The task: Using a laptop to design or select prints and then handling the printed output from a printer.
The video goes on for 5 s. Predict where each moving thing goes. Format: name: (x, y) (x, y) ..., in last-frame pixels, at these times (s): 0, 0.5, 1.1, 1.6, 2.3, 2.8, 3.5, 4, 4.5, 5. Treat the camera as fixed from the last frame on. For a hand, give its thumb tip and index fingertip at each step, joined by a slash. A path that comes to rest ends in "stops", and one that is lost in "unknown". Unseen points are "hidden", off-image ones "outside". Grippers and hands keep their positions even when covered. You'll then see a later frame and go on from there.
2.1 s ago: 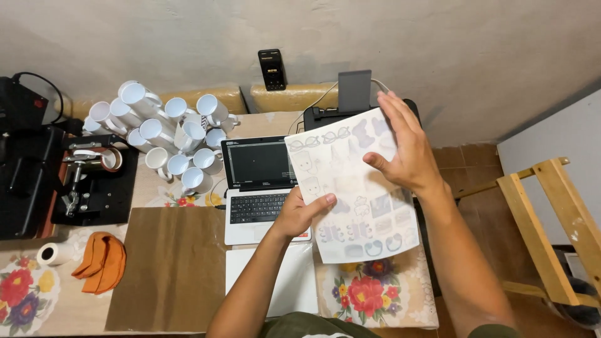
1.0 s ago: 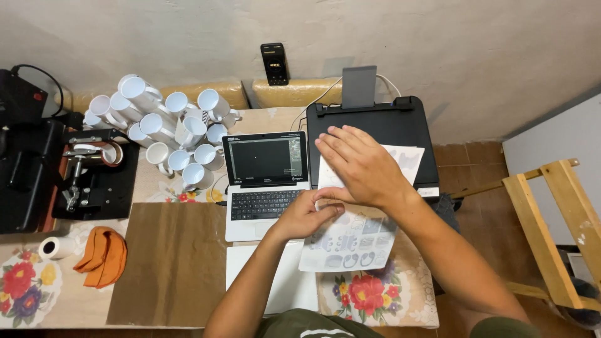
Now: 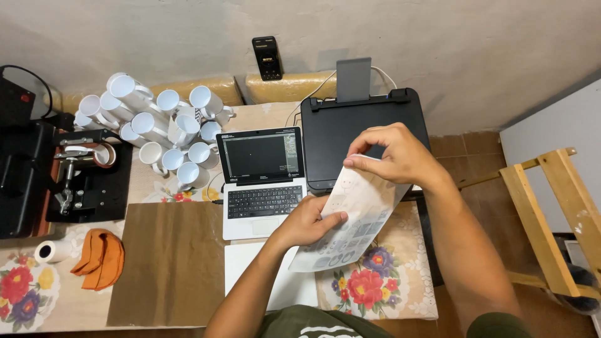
stack of patterned printing paper: (350, 216) (351, 214) (344, 214) (343, 210) (349, 158) (362, 44) (355, 49) (358, 54) (355, 71) (357, 67)
left hand: (343, 214)/(335, 219) (343, 215)/(335, 221) (341, 213)/(334, 221) (339, 213)/(334, 218) (330, 157)/(330, 155) (339, 52)/(330, 43) (335, 52)/(326, 47) (338, 59)/(332, 54) (331, 70)/(327, 65) (325, 82)/(312, 73)
right hand: (347, 162)/(348, 159) (351, 158)/(342, 145) (355, 162)/(350, 159) (372, 144)/(356, 139) (390, 157)/(390, 146) (400, 56)/(401, 51) (386, 84)/(388, 74) (389, 95)/(388, 86) (388, 97)/(389, 86) (395, 94)/(400, 80)

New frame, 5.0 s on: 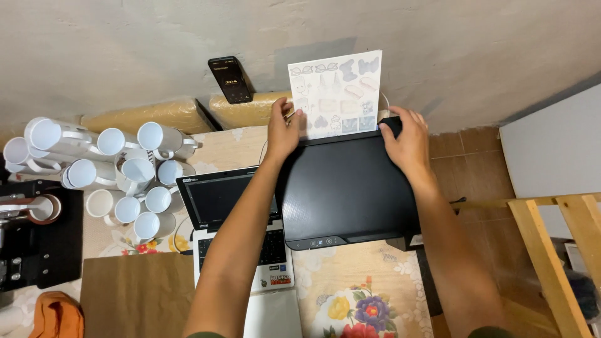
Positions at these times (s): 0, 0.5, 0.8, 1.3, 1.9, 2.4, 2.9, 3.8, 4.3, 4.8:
black printer output tray: hidden hidden hidden (354, 250) (355, 268) stops
left hand: (300, 111)/(284, 99) (277, 312)/(277, 309) outside outside outside (302, 273)/(296, 244) (304, 266)/(299, 239) (288, 293)/(281, 274) (216, 318)/(205, 312) (224, 331)/(220, 310)
right hand: (383, 127)/(389, 109) (367, 253)/(363, 246) (360, 221)/(358, 213) (364, 258)/(365, 255) (365, 291)/(379, 286) (349, 297)/(347, 276) (354, 306)/(344, 285) outside (289, 334)/(305, 304) (290, 336)/(315, 316)

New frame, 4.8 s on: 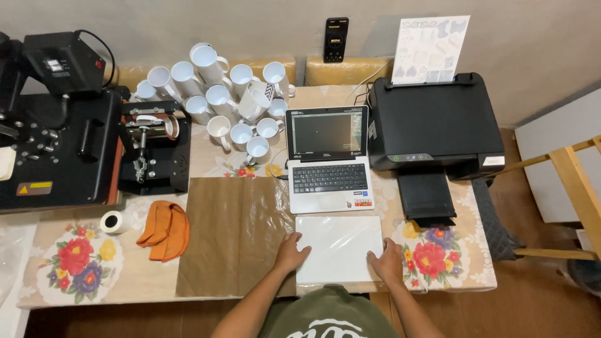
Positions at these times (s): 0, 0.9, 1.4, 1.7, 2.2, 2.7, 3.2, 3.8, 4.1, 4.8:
left hand: (310, 246)/(301, 234) (306, 216)/(298, 206) (295, 210)/(296, 215) stops
right hand: (369, 251)/(387, 239) (325, 225)/(320, 203) stops

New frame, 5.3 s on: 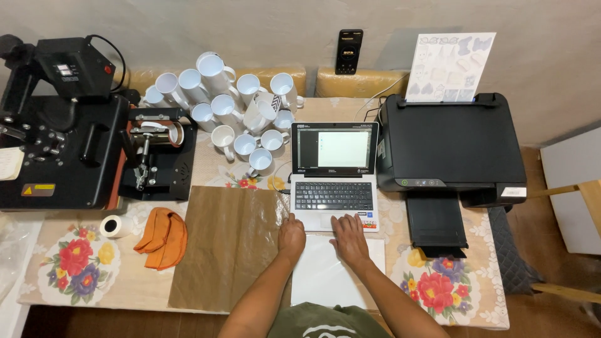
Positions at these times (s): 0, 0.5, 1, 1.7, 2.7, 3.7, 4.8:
left hand: (295, 226)/(297, 229) (295, 225)/(298, 228) (296, 225)/(297, 228) (294, 227)/(296, 229) (295, 225)/(297, 228) (294, 225)/(296, 227) (305, 227)/(300, 212)

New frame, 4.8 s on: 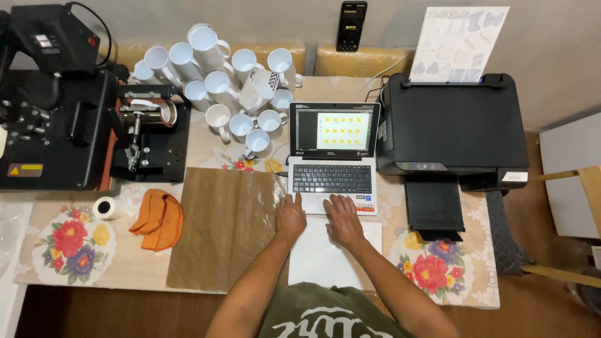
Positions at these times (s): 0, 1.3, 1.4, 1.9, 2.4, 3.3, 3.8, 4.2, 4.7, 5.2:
right hand: (327, 224)/(324, 204) (317, 197)/(323, 186) (328, 198)/(336, 189) (349, 211)/(360, 199) (348, 211)/(360, 198) (350, 203)/(360, 191) (349, 196)/(360, 181) (349, 207)/(358, 196) (350, 205)/(360, 194) (351, 202)/(360, 190)

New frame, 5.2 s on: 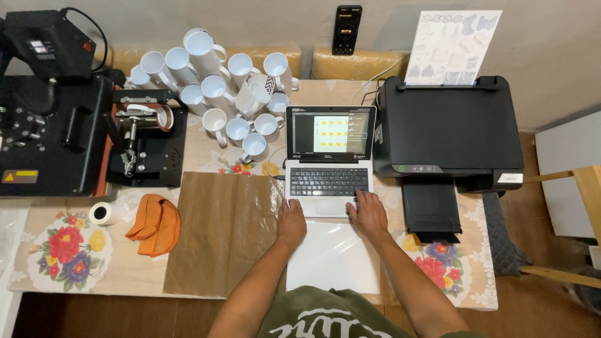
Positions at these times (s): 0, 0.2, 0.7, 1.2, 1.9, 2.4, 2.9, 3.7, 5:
right hand: (347, 204)/(357, 191) (346, 202)/(358, 184) (345, 207)/(356, 195) (345, 207)/(356, 194) (344, 206)/(355, 194) (331, 218)/(335, 204) (346, 210)/(355, 198) (345, 203)/(359, 186) (333, 223)/(320, 212)

